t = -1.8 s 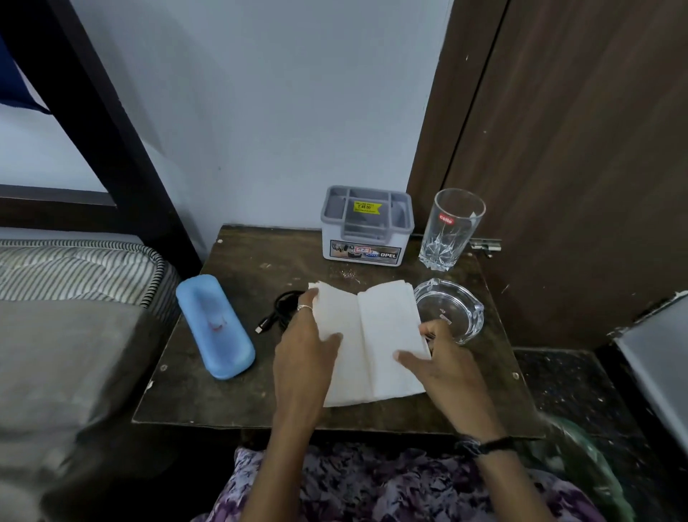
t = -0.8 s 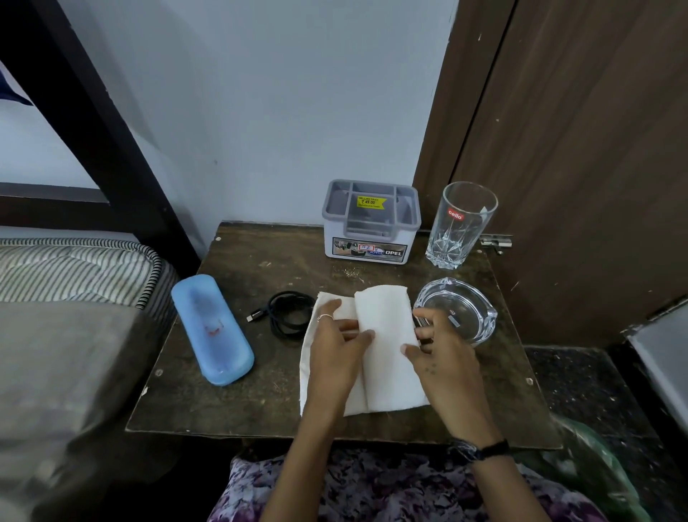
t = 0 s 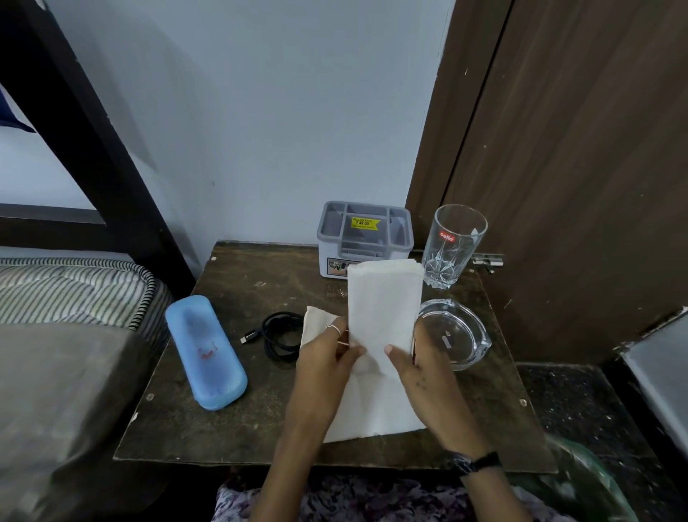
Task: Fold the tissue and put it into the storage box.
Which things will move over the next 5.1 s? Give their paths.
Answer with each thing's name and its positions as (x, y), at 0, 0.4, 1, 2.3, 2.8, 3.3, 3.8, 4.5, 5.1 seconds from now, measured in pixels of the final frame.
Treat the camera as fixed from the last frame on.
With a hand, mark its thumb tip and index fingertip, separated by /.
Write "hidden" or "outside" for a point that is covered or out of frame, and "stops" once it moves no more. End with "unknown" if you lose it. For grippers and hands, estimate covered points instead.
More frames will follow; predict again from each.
white paper tissue: (383, 315) (379, 298) (379, 185) (371, 200) (370, 213) stops
white paper tissue: (368, 398) (368, 398) (368, 398) (368, 398) (368, 398) (368, 398) (363, 369) (368, 372) (380, 323)
left hand: (361, 339)/(367, 326) (357, 317)/(363, 297) (349, 217)/(346, 199) (350, 208)/(350, 208) (350, 219)/(349, 209) (306, 290)/(311, 290) (312, 334)/(333, 333) (355, 353)/(341, 331) (355, 337)/(355, 328)
right hand: (386, 341)/(387, 316) (389, 314)/(389, 293) (381, 219)/(386, 206) (380, 215)/(385, 215) (384, 220)/(385, 223) (372, 249)/(368, 244) (348, 322)/(350, 341) (367, 355)/(384, 352) (379, 326)/(389, 300)

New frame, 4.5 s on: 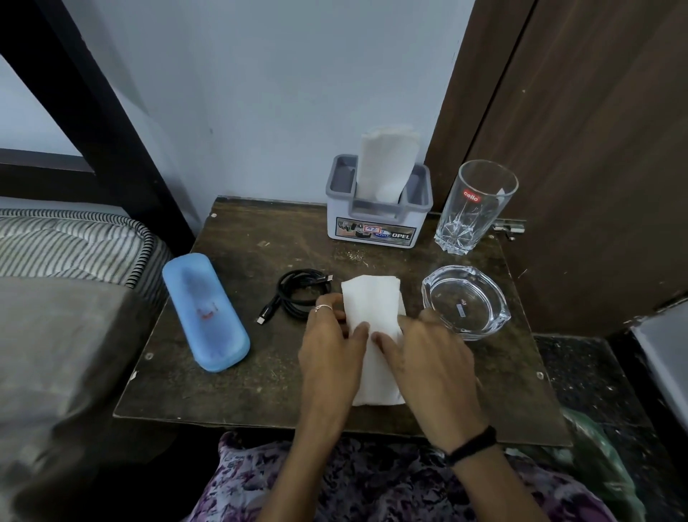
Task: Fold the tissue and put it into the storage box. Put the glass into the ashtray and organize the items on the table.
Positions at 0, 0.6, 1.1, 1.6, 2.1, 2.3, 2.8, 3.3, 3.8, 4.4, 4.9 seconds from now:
white paper tissue: (374, 337) (389, 287) (388, 262) (401, 141) (413, 136) (405, 146) (393, 162) (387, 169) (383, 181) (388, 178) (388, 178)
left hand: (364, 318)/(350, 295) (365, 301)/(365, 292) (358, 293)/(367, 284) (344, 176)/(347, 144) (363, 175)/(363, 152) (359, 183)/(359, 158) (349, 209)/(359, 170) (371, 191)/(361, 181) (364, 177)/(356, 182) (408, 206)/(409, 202) (461, 238)/(459, 186)
right hand: (377, 320)/(396, 318) (392, 291)/(405, 262) (398, 286)/(396, 258) (392, 185)/(398, 163) (402, 186)/(409, 162) (400, 189)/(407, 162) (395, 214)/(405, 174) (381, 200)/(404, 165) (399, 178)/(404, 180) (418, 208)/(419, 205) (471, 227)/(505, 203)

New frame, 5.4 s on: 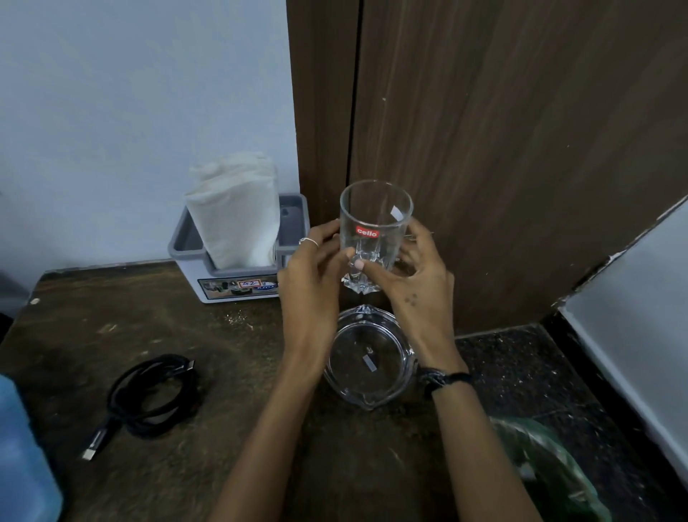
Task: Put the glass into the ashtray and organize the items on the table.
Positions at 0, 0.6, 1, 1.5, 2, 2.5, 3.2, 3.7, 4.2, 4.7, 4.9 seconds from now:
gray plastic storage box: (241, 258) (241, 258) (241, 258) (241, 258) (241, 258) (241, 258) (241, 258) (244, 255) (246, 253) (254, 260) (255, 257)
clear drinking glass with red label: (372, 237) (371, 311) (378, 321) (375, 322) (379, 290) (368, 233) (360, 222) stops
clear glass ashtray: (368, 356) (368, 356) (368, 356) (369, 363) (371, 326) (360, 269) (352, 256) stops
left hand: (350, 249)/(342, 219) (368, 343)/(343, 285) (373, 349)/(348, 308) (376, 370)/(330, 316) (371, 371)/(335, 317) (337, 307)/(333, 280) (342, 308)/(324, 264) (251, 307)/(175, 273) (256, 293)/(175, 255) (269, 306)/(181, 265) (270, 305)/(184, 263)
right hand: (351, 262)/(393, 210) (364, 349)/(396, 262) (374, 360)/(399, 278) (375, 380)/(393, 285) (367, 365)/(394, 291) (350, 292)/(383, 250) (341, 276)/(383, 244) (262, 297)/(285, 272) (272, 294)/(296, 265) (284, 295)/(313, 264) (284, 296)/(313, 263)

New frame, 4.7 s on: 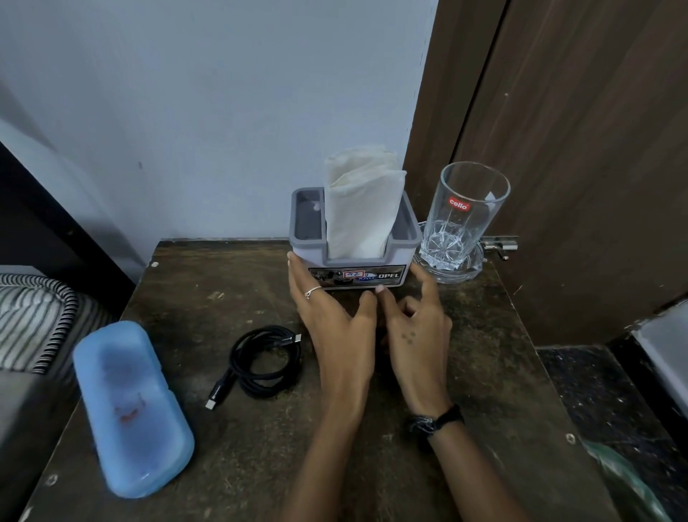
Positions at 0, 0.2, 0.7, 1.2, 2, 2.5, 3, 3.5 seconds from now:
coiled black USB cable: (264, 362) (264, 362) (265, 358) (260, 275) (250, 261) stops
light blue plastic case: (132, 408) (132, 408) (132, 408) (132, 408) (117, 405) (169, 307) (182, 276) (178, 265)
left hand: (370, 291)/(294, 244) (372, 290)/(296, 242) (248, 315)/(250, 311) (239, 283)/(228, 282) (177, 288)/(201, 270) (144, 305)/(144, 288) (163, 301)/(155, 260) (169, 286)/(154, 250)
right hand: (383, 282)/(409, 255) (383, 283)/(410, 254) (261, 387)/(264, 345) (258, 295)/(266, 279) (149, 423)/(164, 352) (128, 375)/(158, 301) (158, 343)/(182, 285) (185, 322)/(194, 301)

